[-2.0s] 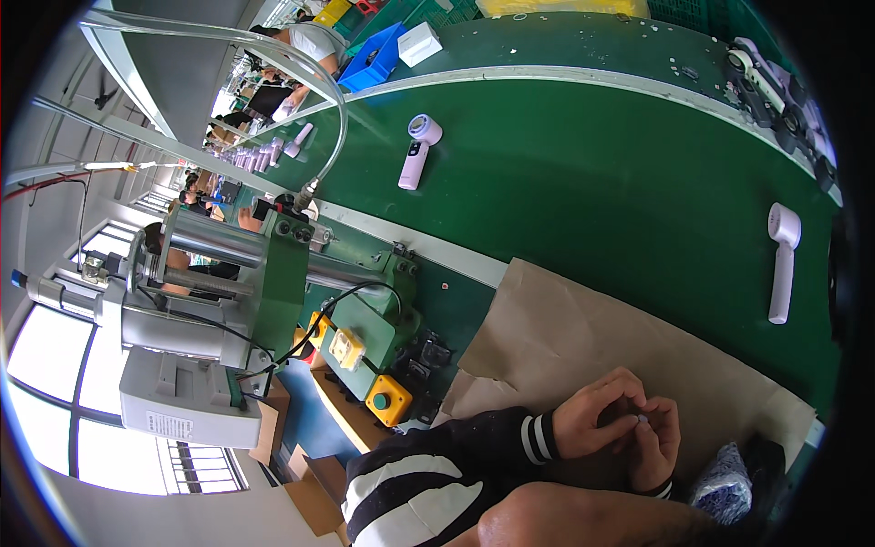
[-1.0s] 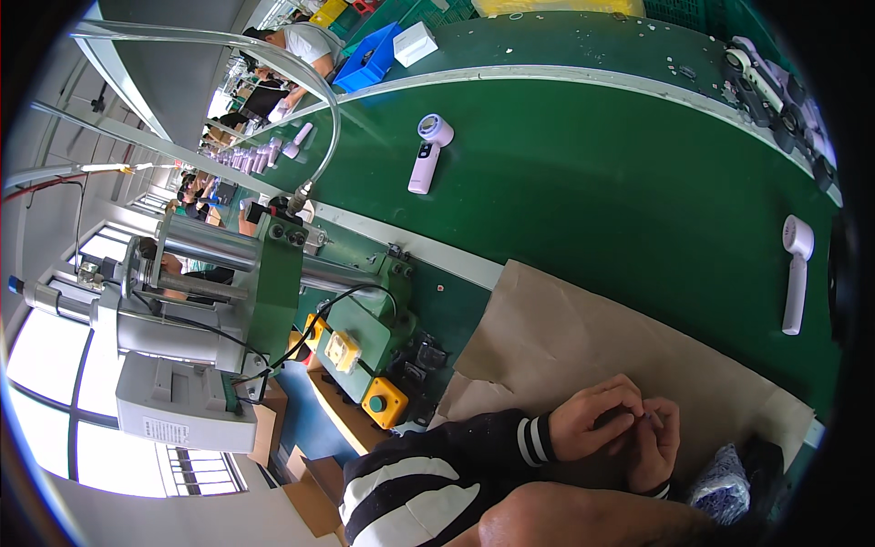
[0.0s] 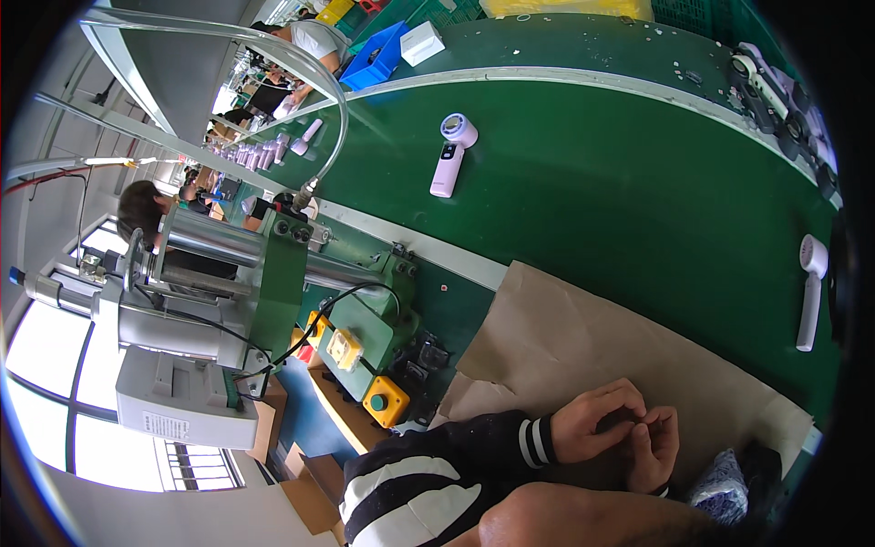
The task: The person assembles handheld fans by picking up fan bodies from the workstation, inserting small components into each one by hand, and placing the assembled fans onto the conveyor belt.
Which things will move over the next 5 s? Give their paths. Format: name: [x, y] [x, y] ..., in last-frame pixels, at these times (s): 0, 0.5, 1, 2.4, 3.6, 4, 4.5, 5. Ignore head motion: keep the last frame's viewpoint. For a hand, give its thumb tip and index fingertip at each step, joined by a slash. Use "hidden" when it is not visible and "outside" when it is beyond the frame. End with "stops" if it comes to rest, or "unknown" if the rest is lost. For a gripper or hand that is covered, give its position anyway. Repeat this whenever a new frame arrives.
left hand: [624, 427]/[642, 414] [624, 426]/[641, 412] [625, 427]/[643, 413] [620, 419]/[642, 405] [626, 425]/[636, 418] [625, 427]/[633, 418] [626, 429]/[628, 421] [626, 430]/[626, 425]
right hand: [642, 427]/[645, 423] [642, 425]/[646, 420] [643, 427]/[645, 422] [639, 431]/[638, 416] [643, 438]/[652, 398] stops

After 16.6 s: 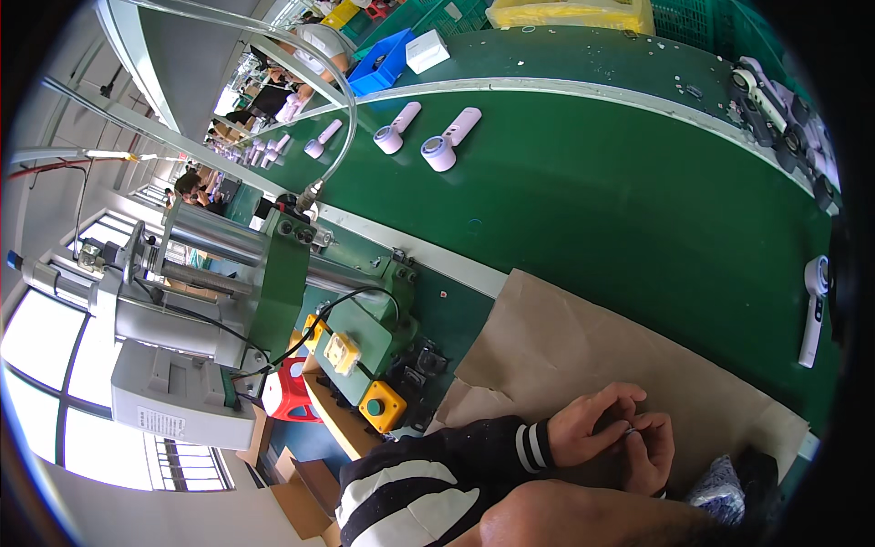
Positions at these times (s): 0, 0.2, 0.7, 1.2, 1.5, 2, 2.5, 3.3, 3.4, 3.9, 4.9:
lilac handheld fan: [451, 138] [451, 138] [451, 138] [451, 138] [486, 152] [534, 421] [551, 424] stops
small black cover panel: hidden hidden hidden hidden hidden hidden hidden [518, 365] [520, 366] [536, 353] [579, 352]
tiny lilac button: [629, 428] [628, 428] [634, 424] [622, 419] [614, 416] [601, 410] hidden hidden hidden hidden hidden
left hand: [618, 427]/[641, 396] [617, 426]/[641, 393] [615, 408]/[635, 380] [468, 153]/[442, 140] [469, 169]/[449, 151] [552, 314]/[585, 294] [437, 362]/[442, 350] [506, 378]/[519, 352] [517, 379]/[526, 353] [535, 371]/[530, 347] [570, 369]/[578, 350]
right hand: [632, 437]/[637, 427] [631, 437]/[636, 427] [629, 434]/[636, 425] [622, 433]/[625, 420] [621, 434]/[623, 422] [607, 414]/[606, 405] [562, 394]/[558, 393] [551, 387]/[555, 379] [551, 387]/[555, 379] [563, 381]/[563, 374] [592, 367]/[596, 364]

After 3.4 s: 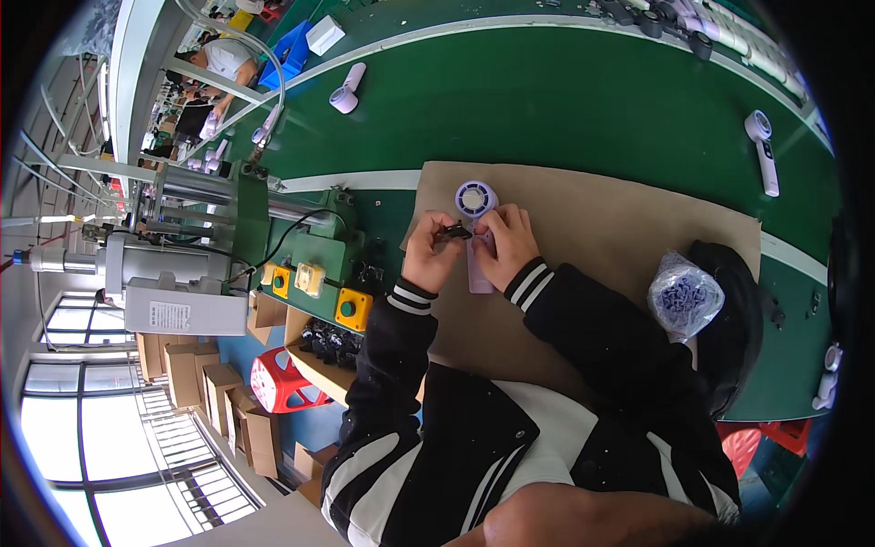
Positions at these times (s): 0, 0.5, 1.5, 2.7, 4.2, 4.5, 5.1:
lilac handheld fan: [479, 239] [479, 239] [479, 239] [466, 229] [491, 120] [486, 109] [486, 109]
lilac handheld fan: [349, 88] [349, 88] [349, 88] [349, 88] [349, 88] [349, 88] [436, 107]
small black cover panel: [453, 232] [464, 223] [490, 199] [507, 184] [499, 109] hidden hidden
left hand: [455, 246]/[453, 220] [469, 239]/[457, 219] [489, 215]/[487, 194] [502, 209]/[490, 183] [490, 108]/[481, 99] [466, 72]/[452, 54] [407, 127]/[410, 102]
right hand: [484, 242]/[483, 231] [492, 234]/[488, 225] [507, 207]/[509, 205] [520, 188]/[515, 168] [505, 204]/[510, 171] [506, 212]/[501, 188] [528, 258]/[513, 245]

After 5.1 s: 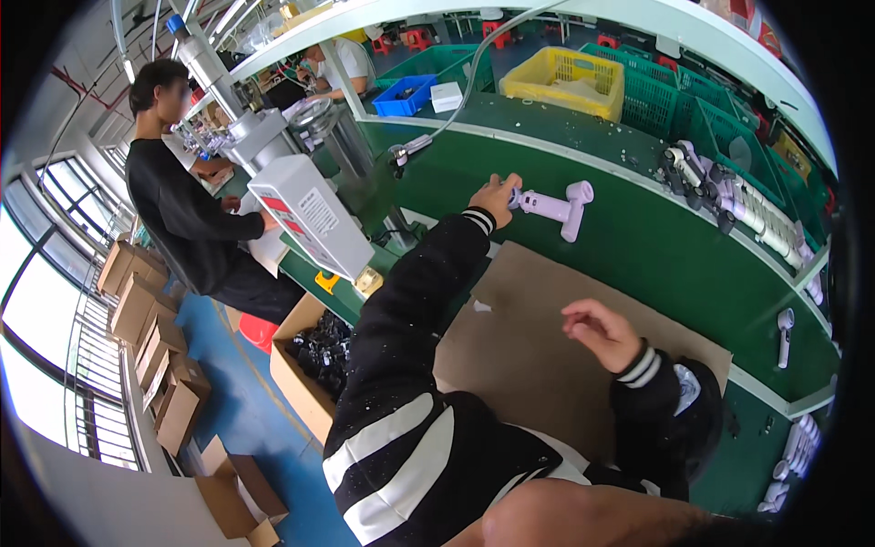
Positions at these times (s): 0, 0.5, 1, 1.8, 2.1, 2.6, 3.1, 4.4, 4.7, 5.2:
lilac handheld fan: [536, 204] [556, 331] stops
small black cover panel: hidden hidden hidden [512, 287] [547, 309] [539, 305] [526, 303] [539, 322] [536, 320] [551, 338]
left hand: [500, 208]/[514, 190] [510, 315]/[538, 299] [452, 300]/[455, 282] [496, 299]/[517, 286] [532, 315]/[546, 305] [536, 298]/[542, 285] [523, 292]/[531, 287] [529, 324]/[537, 311] [528, 325]/[533, 312] [544, 330]/[545, 318]
right hand: [578, 330]/[571, 317] [681, 381]/[682, 380] [680, 387]/[683, 384] [685, 386]/[682, 381] [699, 377]/[697, 368] [671, 350]/[670, 338] [568, 335]/[564, 325] [560, 339]/[557, 335] [565, 334]/[567, 332] [561, 337]/[568, 336]

